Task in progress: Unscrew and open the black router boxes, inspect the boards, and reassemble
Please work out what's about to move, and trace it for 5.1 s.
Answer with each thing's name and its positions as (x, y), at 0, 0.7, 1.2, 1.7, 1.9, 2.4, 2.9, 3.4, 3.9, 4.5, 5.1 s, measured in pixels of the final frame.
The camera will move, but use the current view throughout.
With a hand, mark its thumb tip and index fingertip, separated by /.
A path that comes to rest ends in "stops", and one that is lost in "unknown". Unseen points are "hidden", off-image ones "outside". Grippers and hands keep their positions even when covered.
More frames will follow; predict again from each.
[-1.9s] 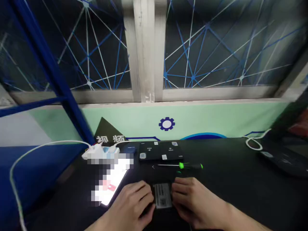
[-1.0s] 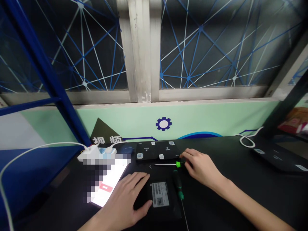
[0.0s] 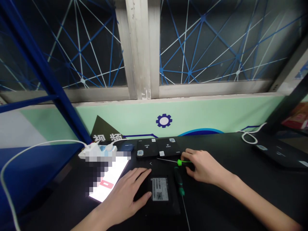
left hand: (148, 192)/(153, 170) (149, 193)/(152, 170) (149, 193)/(150, 170) (149, 200)/(147, 170) (150, 208)/(147, 170) (152, 200)/(147, 166) (151, 203)/(153, 175) (152, 203)/(155, 179) (152, 201)/(155, 183) (150, 196)/(154, 180) (148, 187)/(149, 171)
right hand: (191, 165)/(186, 163) (186, 166)/(179, 162) (183, 165)/(176, 161) (184, 161)/(178, 161) (184, 157)/(180, 157) (186, 157)/(184, 159) (185, 159)/(183, 160) (186, 158)/(184, 159) (185, 158)/(184, 160) (182, 160)/(181, 161) (183, 158)/(182, 160)

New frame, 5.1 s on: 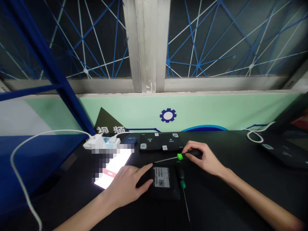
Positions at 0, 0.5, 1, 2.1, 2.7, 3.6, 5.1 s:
black and lime-green screwdriver: (182, 156) (186, 159) (196, 153) (198, 152) (197, 153) (187, 160) (188, 160)
left hand: (150, 179)/(152, 164) (152, 186)/(157, 179) (154, 189)/(156, 178) (154, 188)/(157, 177) (155, 188)/(158, 177) (155, 187)/(160, 177) (153, 187)/(158, 173)
right hand: (186, 153)/(185, 155) (187, 156)/(188, 159) (192, 142)/(199, 152) (197, 141)/(204, 150) (197, 141)/(204, 151) (186, 149)/(191, 159) (186, 146)/(193, 158)

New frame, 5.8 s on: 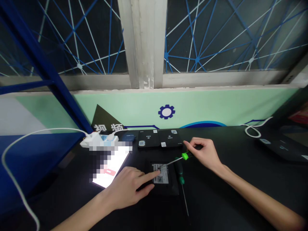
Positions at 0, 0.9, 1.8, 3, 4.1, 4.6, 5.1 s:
black and lime-green screwdriver: (187, 155) (191, 154) (191, 156) (183, 146) (174, 136) (166, 136) (171, 141)
black router box with white label: (162, 177) (161, 177) (158, 168) (157, 171) (158, 169) stops
left hand: (152, 183)/(160, 172) (151, 184)/(149, 157) (150, 174)/(145, 153) (145, 164)/(149, 156) (150, 170)/(153, 153) stops
right hand: (185, 142)/(192, 153) (188, 139)/(194, 151) (187, 139)/(193, 152) (188, 141)/(189, 143) (171, 126)/(174, 128) (162, 139)/(161, 142) (165, 149)/(161, 151)

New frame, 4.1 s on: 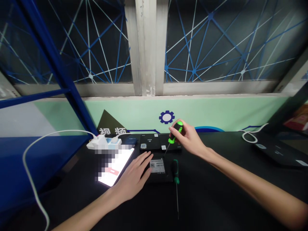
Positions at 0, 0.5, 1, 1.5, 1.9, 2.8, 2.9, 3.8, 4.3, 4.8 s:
black and lime-green screwdriver: (173, 137) (165, 138) (170, 142) (172, 140) (170, 141) stops
left hand: (151, 169)/(154, 154) (151, 169)/(153, 153) (151, 169)/(154, 154) (156, 160)/(157, 154) (155, 160)/(157, 153) unknown
right hand: (170, 129)/(173, 131) (162, 140)/(161, 143) (165, 150)/(162, 152) (167, 149)/(163, 148) (167, 148)/(163, 151) stops

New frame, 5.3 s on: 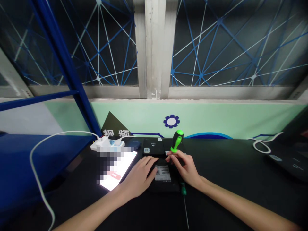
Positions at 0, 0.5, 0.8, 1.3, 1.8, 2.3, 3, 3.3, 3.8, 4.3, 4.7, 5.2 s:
left hand: (157, 168)/(162, 159) (158, 168)/(162, 159) (158, 168)/(162, 159) (157, 168)/(162, 159) (157, 168)/(161, 160) (157, 168)/(161, 159) (157, 168)/(162, 159) (157, 168)/(161, 159) (157, 169)/(161, 159) (152, 167)/(153, 161) (149, 169)/(152, 165) (155, 168)/(159, 159)

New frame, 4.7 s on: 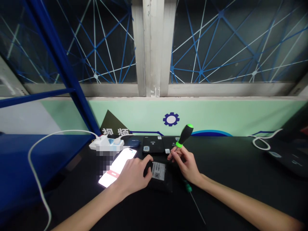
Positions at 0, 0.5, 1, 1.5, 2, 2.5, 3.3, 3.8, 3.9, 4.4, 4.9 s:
black and lime-green screwdriver: (180, 143) (179, 144) (177, 146) (175, 147) (176, 146) (175, 146) (174, 146) (175, 148) (175, 148) (173, 149) (172, 149)
left hand: (149, 167)/(151, 163) (154, 166)/(158, 157) (155, 166)/(159, 157) stops
right hand: (173, 152)/(172, 154) (172, 153)/(171, 155) (172, 155)/(170, 157) (171, 156)/(168, 157) (171, 156)/(169, 156) (170, 156)/(168, 156) (169, 156)/(169, 157) (171, 156)/(168, 158) (171, 157)/(168, 158) stops

